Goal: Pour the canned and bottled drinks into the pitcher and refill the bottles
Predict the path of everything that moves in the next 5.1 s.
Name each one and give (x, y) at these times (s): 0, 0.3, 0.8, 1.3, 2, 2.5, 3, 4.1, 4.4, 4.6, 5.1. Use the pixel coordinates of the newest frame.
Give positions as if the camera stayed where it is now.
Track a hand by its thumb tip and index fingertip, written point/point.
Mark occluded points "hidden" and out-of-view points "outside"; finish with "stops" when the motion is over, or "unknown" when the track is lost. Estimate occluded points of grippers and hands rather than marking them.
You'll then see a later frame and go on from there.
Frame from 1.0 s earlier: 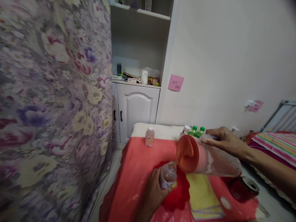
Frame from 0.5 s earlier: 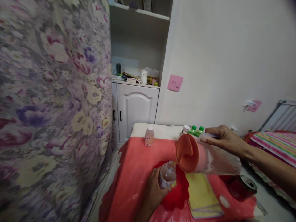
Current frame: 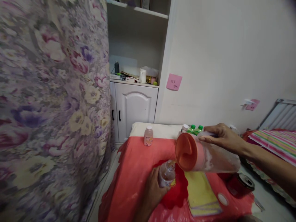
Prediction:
clear pitcher with orange lid: (207, 156) (207, 156) (207, 156) (206, 157) (200, 162) (199, 162) (203, 157) (205, 160) stops
small clear bottle with pale label: (166, 175) (167, 175) (167, 174) (167, 174) (166, 175) (166, 174) (163, 170) (166, 174) (166, 174) (166, 174) (167, 176)
white bottle cap: (223, 199) (223, 199) (223, 199) (223, 199) (223, 199) (223, 199) (223, 199) (223, 199) (226, 197) (228, 197) (203, 195)
left hand: (167, 187)/(165, 169) (167, 187)/(165, 168) (167, 187)/(165, 169) (167, 187)/(165, 169) (166, 186)/(165, 168) (166, 186)/(164, 169) (166, 181)/(161, 167) (170, 186)/(164, 168) (170, 184)/(163, 168) (170, 184)/(164, 169) (169, 187)/(164, 168)
right hand: (199, 138)/(212, 143) (198, 138)/(211, 143) (198, 138)/(208, 143) (196, 139)/(205, 144) (199, 142)/(209, 150) (209, 144)/(215, 154) (224, 153)/(225, 163) (225, 186)/(223, 181) (222, 198)/(218, 187) (223, 197)/(220, 189) (202, 204)/(198, 189)

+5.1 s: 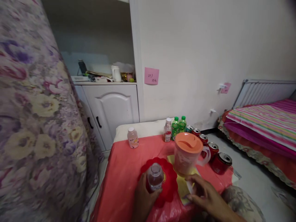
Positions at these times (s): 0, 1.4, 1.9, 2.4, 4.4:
white bottle cap: (190, 186) (166, 169) (160, 169) (159, 171) (159, 168)
left hand: (157, 189)/(150, 170) (157, 195)/(154, 172) unknown
right hand: (188, 197)/(185, 182) (166, 178)/(161, 166) (164, 175)/(152, 169) (163, 173)/(153, 175) (164, 169)/(154, 173)

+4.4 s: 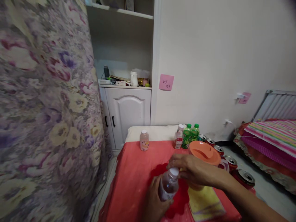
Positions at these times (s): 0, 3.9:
right hand: (180, 174)/(169, 177) (168, 182)/(169, 176)

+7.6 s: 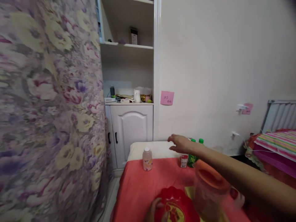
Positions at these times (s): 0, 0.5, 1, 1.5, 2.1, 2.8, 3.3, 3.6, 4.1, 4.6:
small clear bottle with peach label: (148, 160) (144, 163) (146, 167) (174, 212) (186, 217) (183, 220) stops
white bottle cap: (147, 149) (145, 151) (158, 170) (192, 218) (200, 213) outside (200, 219) (202, 219) (201, 219) (207, 216)
right hand: (171, 149)/(168, 142) (145, 159)/(145, 152) (151, 160)/(149, 154) outside/(184, 208) outside/(197, 200) outside/(194, 209) outside/(194, 208) outside/(195, 207) outside/(194, 205) outside/(201, 204)

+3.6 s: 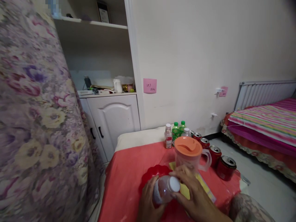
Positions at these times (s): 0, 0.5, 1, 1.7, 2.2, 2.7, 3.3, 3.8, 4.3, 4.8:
clear pitcher with orange lid: (187, 155) (187, 155) (187, 155) (187, 155) (187, 155) (187, 155) (187, 155) (187, 159) (186, 157) (183, 169)
small clear bottle with peach label: (164, 189) (164, 189) (163, 189) (157, 184) (157, 182) (157, 181) (157, 183) (156, 182) (156, 182) (158, 185)
white bottle cap: (174, 184) (174, 184) (178, 180) (212, 187) (212, 182) (212, 185) stops
left hand: (162, 198)/(157, 179) (164, 197)/(156, 179) (162, 198)/(155, 178) (160, 193)/(151, 177) (162, 191)/(152, 176) (161, 191)/(152, 178) (160, 194)/(151, 177) (158, 193)/(149, 177) (158, 196)/(152, 176) (159, 200)/(155, 177)
right hand: (175, 192)/(169, 176) (174, 193)/(169, 175) (179, 187)/(172, 172) (210, 188)/(210, 184) (212, 184)/(212, 180) (216, 187)/(215, 182) (208, 160)/(207, 157) (205, 149)/(206, 159) (202, 139)/(205, 150) (189, 143)/(201, 150)

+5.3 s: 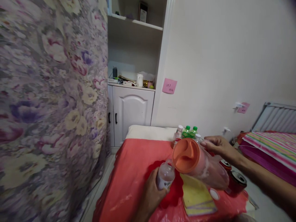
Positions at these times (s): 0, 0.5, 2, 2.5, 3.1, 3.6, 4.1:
clear pitcher with orange lid: (200, 163) (200, 161) (201, 159) (203, 158) stops
right hand: (200, 142)/(211, 150) (194, 141)/(207, 146) (191, 143)/(205, 144) (192, 142)/(204, 144) (191, 140)/(204, 144) (190, 140)/(203, 144) (190, 141)/(201, 144)

